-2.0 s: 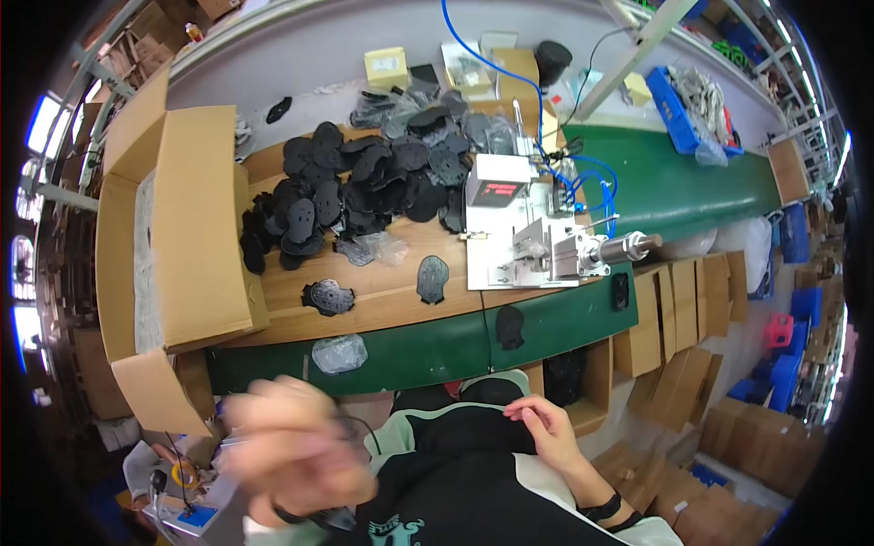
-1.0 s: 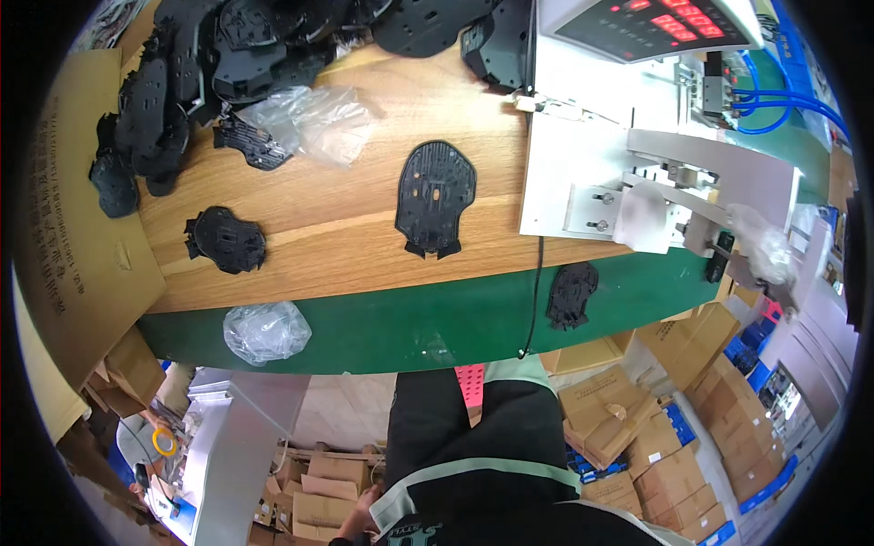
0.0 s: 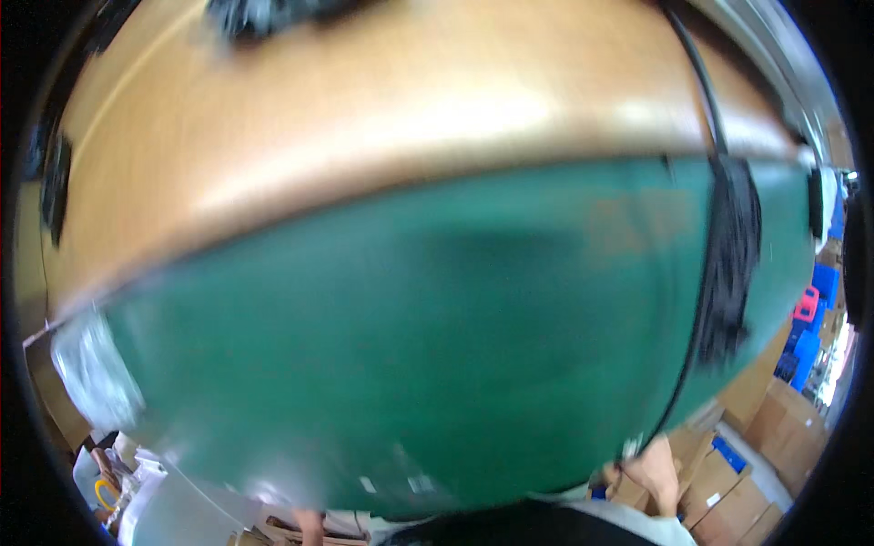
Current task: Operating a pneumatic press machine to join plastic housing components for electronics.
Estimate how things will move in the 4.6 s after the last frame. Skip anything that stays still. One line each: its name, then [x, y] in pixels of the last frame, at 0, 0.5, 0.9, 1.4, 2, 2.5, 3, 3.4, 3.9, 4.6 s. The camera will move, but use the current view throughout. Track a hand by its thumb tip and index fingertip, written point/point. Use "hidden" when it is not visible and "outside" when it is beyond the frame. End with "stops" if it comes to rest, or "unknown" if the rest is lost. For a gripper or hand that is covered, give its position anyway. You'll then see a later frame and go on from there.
black oval plastic plate: [731, 259] [731, 259] [731, 259] [731, 259] [684, 328] [825, 289] [769, 39] [770, 45] stops
black oval plastic plate: [280, 14] [280, 14] [280, 14] [280, 14] outside [397, 16] [422, 30] [413, 41] [404, 51] [381, 58]
left hand: [311, 493]/[317, 493] [344, 420]/[355, 412] [371, 412]/[376, 410] [345, 447]/[343, 434] [364, 104]/outside [363, 132]/[432, 15] [370, 150]/[474, 26] [373, 174]/[473, 38] [337, 174]/outside [285, 174]/outside
right hand: [613, 447]/[618, 448] [565, 413]/[560, 402] [550, 412]/[543, 405] [643, 382]/[649, 369] [637, 392]/[688, 356] [796, 348]/[838, 350] [788, 101]/[793, 57] [797, 111]/[801, 70] [782, 113]/[790, 66] unknown

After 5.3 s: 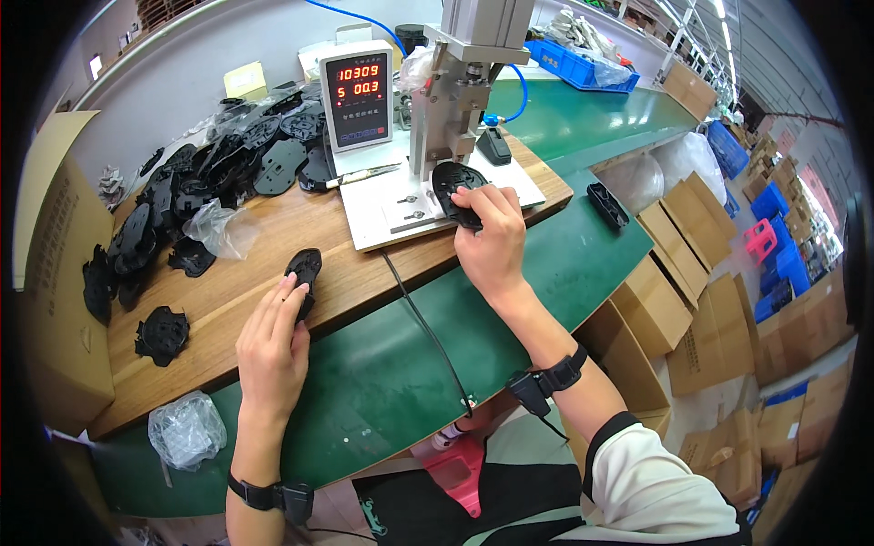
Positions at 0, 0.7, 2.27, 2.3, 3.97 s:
black oval plastic plate: [460, 194] [441, 193] [489, 318] stops
black oval plastic plate: [302, 278] [292, 262] [451, 189] [452, 191] [445, 193]
black oval plastic plate: [162, 334] [162, 334] [162, 334] [162, 334] [316, 272]
left hand: [294, 326]/[303, 286] [296, 313]/[313, 274] [445, 223]/[470, 191] [442, 224]/[467, 191] [351, 304]/[332, 279]
right hand: [470, 216]/[460, 193] [469, 220]/[463, 203] [651, 500]/[667, 508] [626, 447]/[648, 443] [473, 213]/[461, 204]

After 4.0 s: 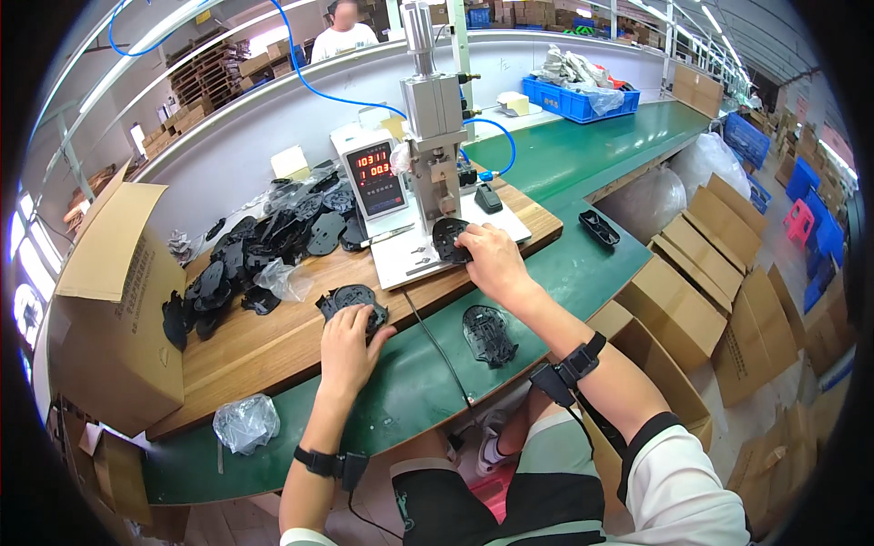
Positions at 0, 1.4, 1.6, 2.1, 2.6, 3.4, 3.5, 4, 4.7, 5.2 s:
black oval plastic plate: [452, 240] [525, 324] stops
black oval plastic plate: [354, 303] [453, 228] [455, 237] [448, 240] [448, 240] [451, 240] [452, 239] [453, 240] [502, 311] [502, 309]
black oval plastic plate: [336, 308] [341, 313] [341, 313] [352, 308] [359, 305] [355, 308] [355, 307] [354, 304] [404, 277] [457, 232]
left hand: [385, 330]/[369, 312] [455, 264]/[457, 203] [418, 285]/[417, 232] [348, 329]/[343, 316] [370, 344]/[357, 312] [354, 330]/[354, 300] [352, 332]/[356, 301] [351, 329]/[355, 298] [395, 313]/[409, 282] [454, 257]/[469, 233]
right hand: [474, 253]/[463, 247] [468, 267]/[458, 241] [471, 254]/[459, 241] [475, 261]/[460, 244] [473, 259]/[457, 243] [475, 259]/[460, 245] [475, 259]/[460, 245] [476, 259]/[460, 244] [519, 328]/[511, 310] [516, 342]/[510, 326]

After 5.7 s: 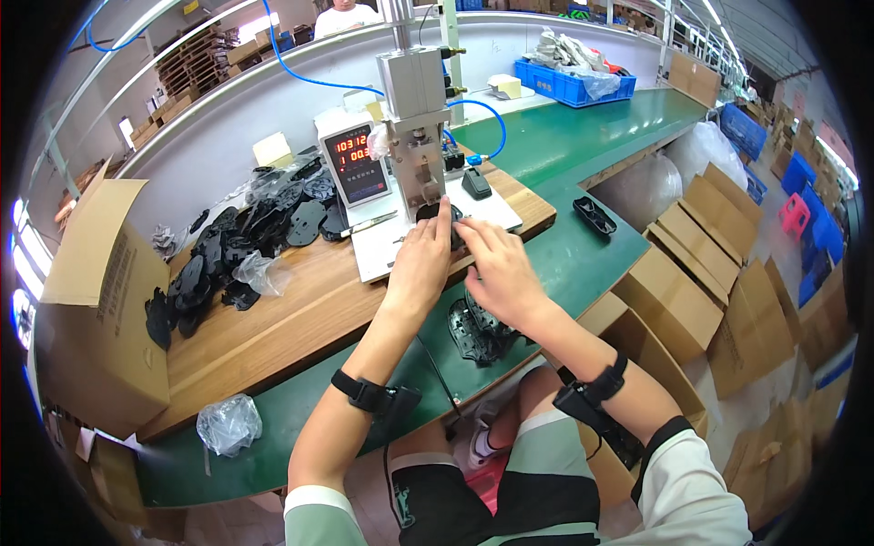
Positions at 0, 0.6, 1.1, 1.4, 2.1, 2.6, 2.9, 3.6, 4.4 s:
black oval plastic plate: [440, 222] [435, 226] [435, 228] [436, 228] [436, 227] [432, 228] [435, 227] [464, 250] [493, 325]
left hand: [442, 253]/[439, 202] [337, 306]/[327, 272] [327, 299]/[328, 287] [330, 300]/[332, 292] [334, 304]/[341, 299] stops
right hand: [474, 266]/[463, 228] [449, 251]/[439, 240] [455, 252]/[444, 240] [452, 252]/[442, 240] [456, 247]/[441, 234] [453, 245]/[440, 238] [456, 244]/[441, 237] [478, 270]/[469, 257] [504, 381]/[483, 354]

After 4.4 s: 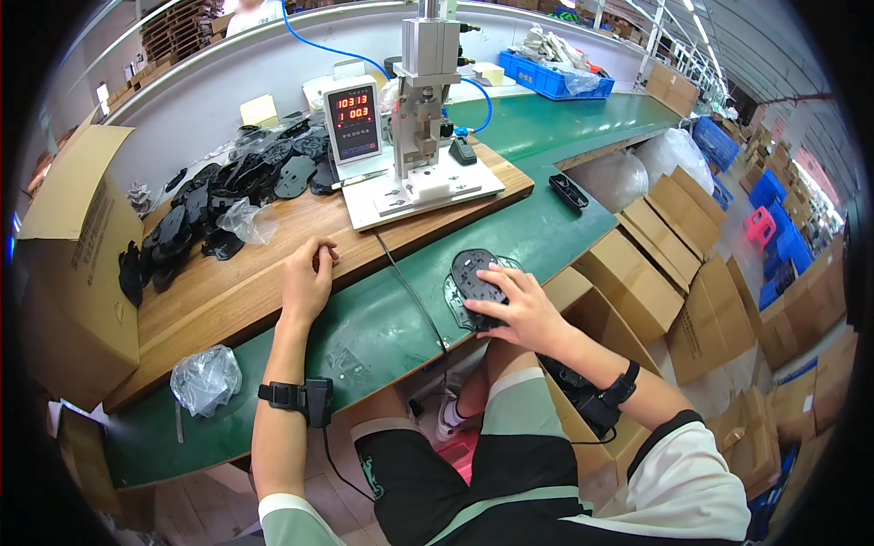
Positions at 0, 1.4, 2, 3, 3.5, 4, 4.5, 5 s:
black oval plastic plate: [464, 303] [566, 213] [630, 364] hidden hidden hidden hidden hidden
black oval plastic plate: [508, 269] [577, 197] [640, 357] hidden hidden hidden hidden hidden
black oval plastic plate: hidden [566, 203] [632, 359] hidden hidden hidden hidden hidden
black oval plastic plate: [478, 277] [555, 236] [618, 372] hidden hidden hidden hidden hidden
empty clear plastic bag: [247, 221] [247, 221] [247, 221] [247, 221] [266, 236] [264, 226] [205, 262] [149, 303]
right hand: [486, 333]/[469, 304] [591, 198]/[584, 196] [647, 350]/[644, 354] [547, 344]/[546, 330] [443, 317]/[430, 303] [419, 292]/[413, 268] [415, 288]/[414, 270] [413, 288]/[413, 271]

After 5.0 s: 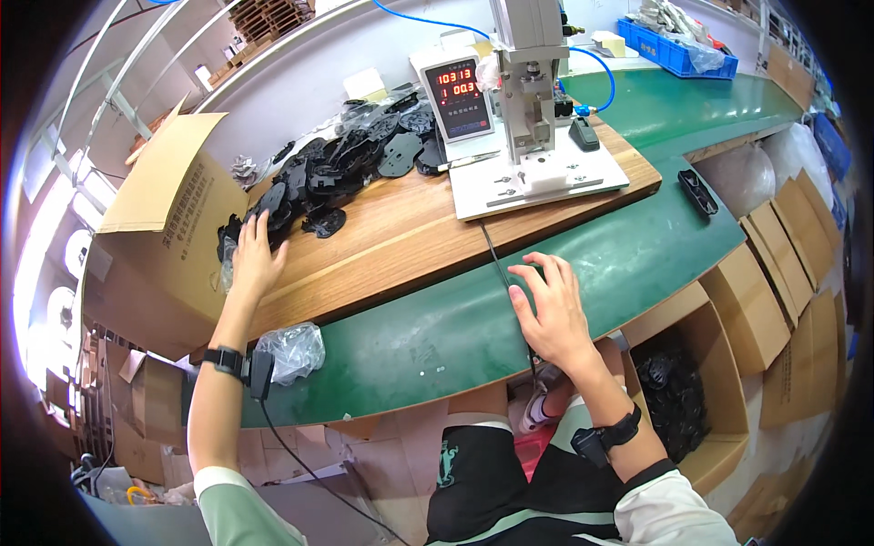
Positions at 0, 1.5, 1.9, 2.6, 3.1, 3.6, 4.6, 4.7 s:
bunch of black plastic plates: [294, 188] [359, 223] stops
black oval plastic plate: hidden [371, 224] [456, 234] [545, 210] [548, 167] [544, 174] stops
black oval plastic plate: hidden [424, 209] [424, 209] [424, 209] [421, 211] [406, 228] [395, 234] [396, 234]
left hand: [281, 247]/[263, 212] [382, 216]/[372, 211] [445, 258]/[439, 232] [417, 242]/[410, 206] [426, 243]/[420, 220] [420, 248]/[408, 224] [397, 250]/[385, 224] [401, 249]/[388, 223]
right hand: [512, 291]/[516, 272] [519, 285]/[520, 277] [466, 303]/[449, 251] [562, 224]/[561, 210] [570, 184]/[555, 166] [563, 196]/[545, 175] stops

